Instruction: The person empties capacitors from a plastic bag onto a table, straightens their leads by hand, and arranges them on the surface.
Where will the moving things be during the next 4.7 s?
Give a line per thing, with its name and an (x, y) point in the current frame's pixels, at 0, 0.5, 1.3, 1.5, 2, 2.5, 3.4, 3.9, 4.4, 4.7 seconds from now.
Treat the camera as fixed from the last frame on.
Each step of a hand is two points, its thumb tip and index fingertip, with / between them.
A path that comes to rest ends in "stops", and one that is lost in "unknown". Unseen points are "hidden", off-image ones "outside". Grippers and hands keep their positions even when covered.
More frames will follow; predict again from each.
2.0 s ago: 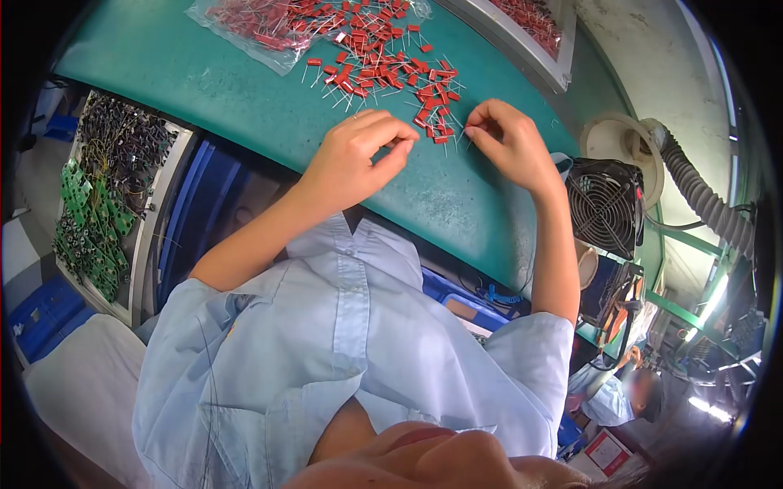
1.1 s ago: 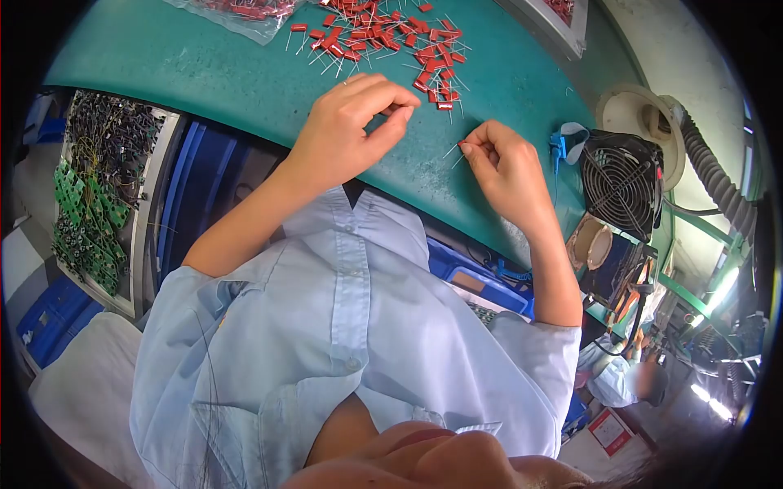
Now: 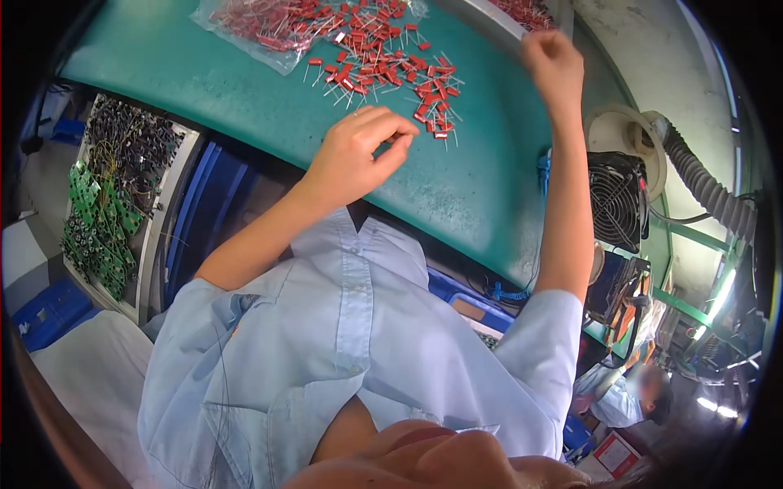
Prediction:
red capacitor with two wire leads: hidden (453, 90) (493, 74) (492, 64) (499, 63) (506, 69) stops
left hand: (404, 140)/(409, 134) (406, 139)/(412, 134) (515, 410)/(559, 364) (548, 425)/(575, 413) (546, 402)/(557, 396) (517, 366)/(549, 357) (567, 377)/(577, 364) (543, 318)/(545, 302) (218, 95)/(211, 86) unknown
right hand: (526, 37)/(529, 41) (459, 92)/(464, 88) (493, 75)/(486, 65) (492, 73)/(485, 64) (501, 72)/(493, 64) (507, 75)/(507, 69) (502, 77)/(503, 68) (499, 77)/(500, 74) (503, 75)/(498, 70) (509, 74)/(504, 71)

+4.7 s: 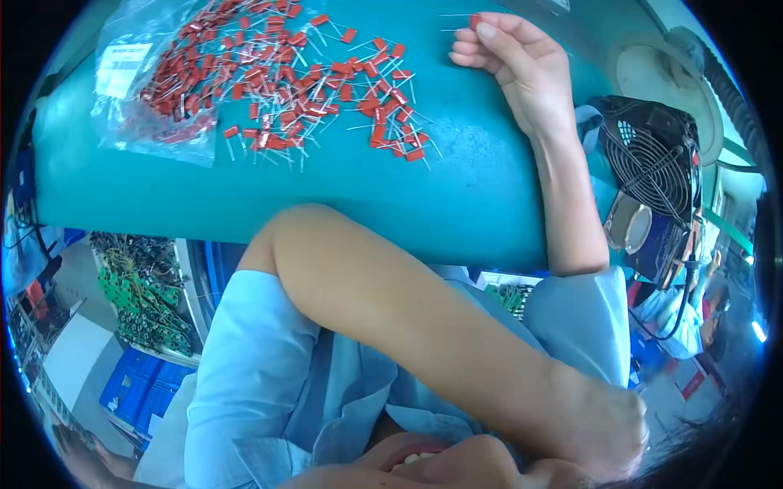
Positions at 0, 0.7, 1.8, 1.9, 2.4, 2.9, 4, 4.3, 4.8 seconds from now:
red capacitor with two wire leads: (475, 22) (461, 150) (452, 188) (453, 188) (555, 163) (528, 127) hidden hidden hidden
red capacitor with two wire leads: (420, 139) (420, 139) (420, 139) (420, 139) (420, 139) (420, 139) (436, 147) (481, 151) (481, 167)
left hand: (70, 428)/(70, 433) (110, 384)/(101, 378) (390, 246)/(400, 246) (388, 247)/(397, 246) (389, 251)/(398, 248) (394, 252)/(400, 251) (389, 254)/(396, 253) (391, 253)/(398, 252) (393, 247)/(400, 248)
right hand: (482, 26)/(473, 21) (462, 151)/(466, 144) (460, 193)/(465, 196) (460, 195)/(468, 194) (563, 164)/(550, 171) (535, 123)/(529, 126) (432, 163)/(435, 147) (478, 165)/(475, 155) (478, 172)/(491, 171)

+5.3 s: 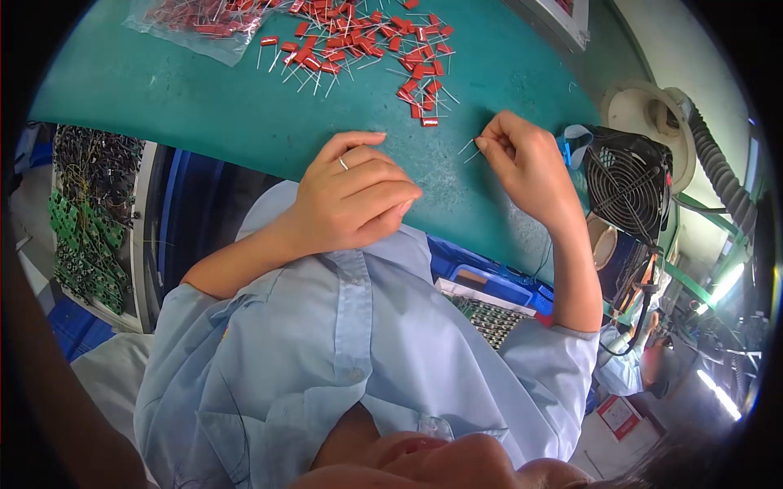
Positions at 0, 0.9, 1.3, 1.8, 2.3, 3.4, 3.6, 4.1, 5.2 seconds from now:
red capacitor with two wire leads: (478, 142) (532, 130) (552, 138) (557, 89) hidden hidden hidden hidden hidden
red capacitor with two wire leads: (429, 121) (429, 121) (429, 121) (429, 121) (429, 121) (471, 141) (467, 140) (474, 141) (558, 36)
right hand: (484, 142)/(495, 146) (539, 133)/(529, 132) (568, 139)/(554, 146) (578, 77)/(565, 85) (458, 133)/(463, 118) (472, 141)/(479, 144) (469, 146)/(478, 146) (478, 146)/(487, 148) (569, 35)/(559, 39)

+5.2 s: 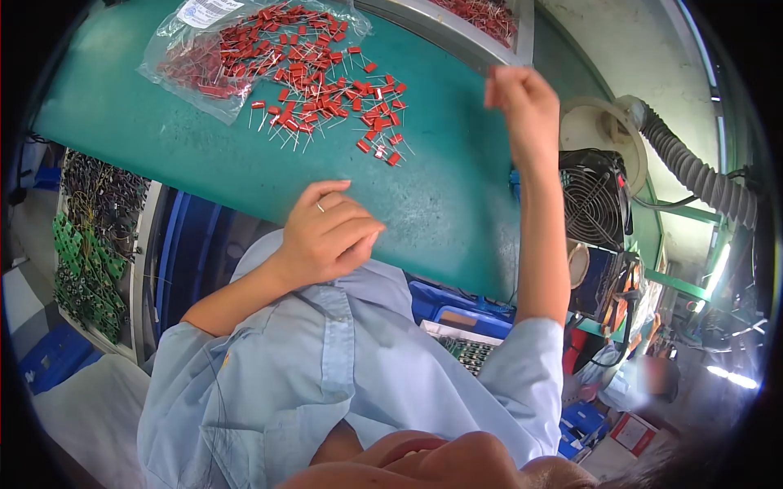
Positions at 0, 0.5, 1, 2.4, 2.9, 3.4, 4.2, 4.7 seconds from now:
red capacitor with two wire leads: (394, 158) (394, 158) (393, 161) (418, 202) (407, 203) (434, 182) (431, 176) (438, 174)
left hand: (370, 229)/(375, 230) (366, 233)/(373, 232) (366, 232)/(372, 232) (393, 196)/(389, 234) (391, 213)/(381, 216) (384, 207)/(384, 202) stops
right hand: (500, 71)/(493, 77) (465, 67)/(462, 70) (400, 170)/(398, 158) (415, 213)/(414, 197) (404, 208)/(406, 203) (430, 187)/(431, 185) (434, 180)/(443, 181) (440, 180)/(440, 180)

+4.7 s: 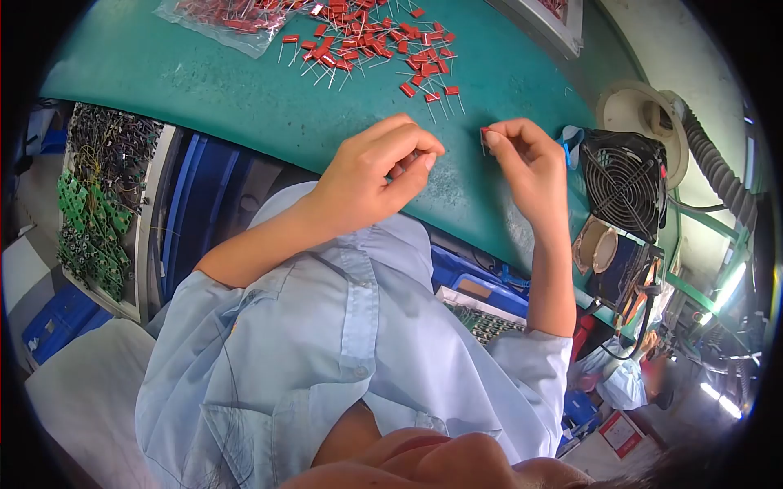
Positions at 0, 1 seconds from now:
right hand: (489, 135)/(488, 137) (468, 61)/(471, 57)

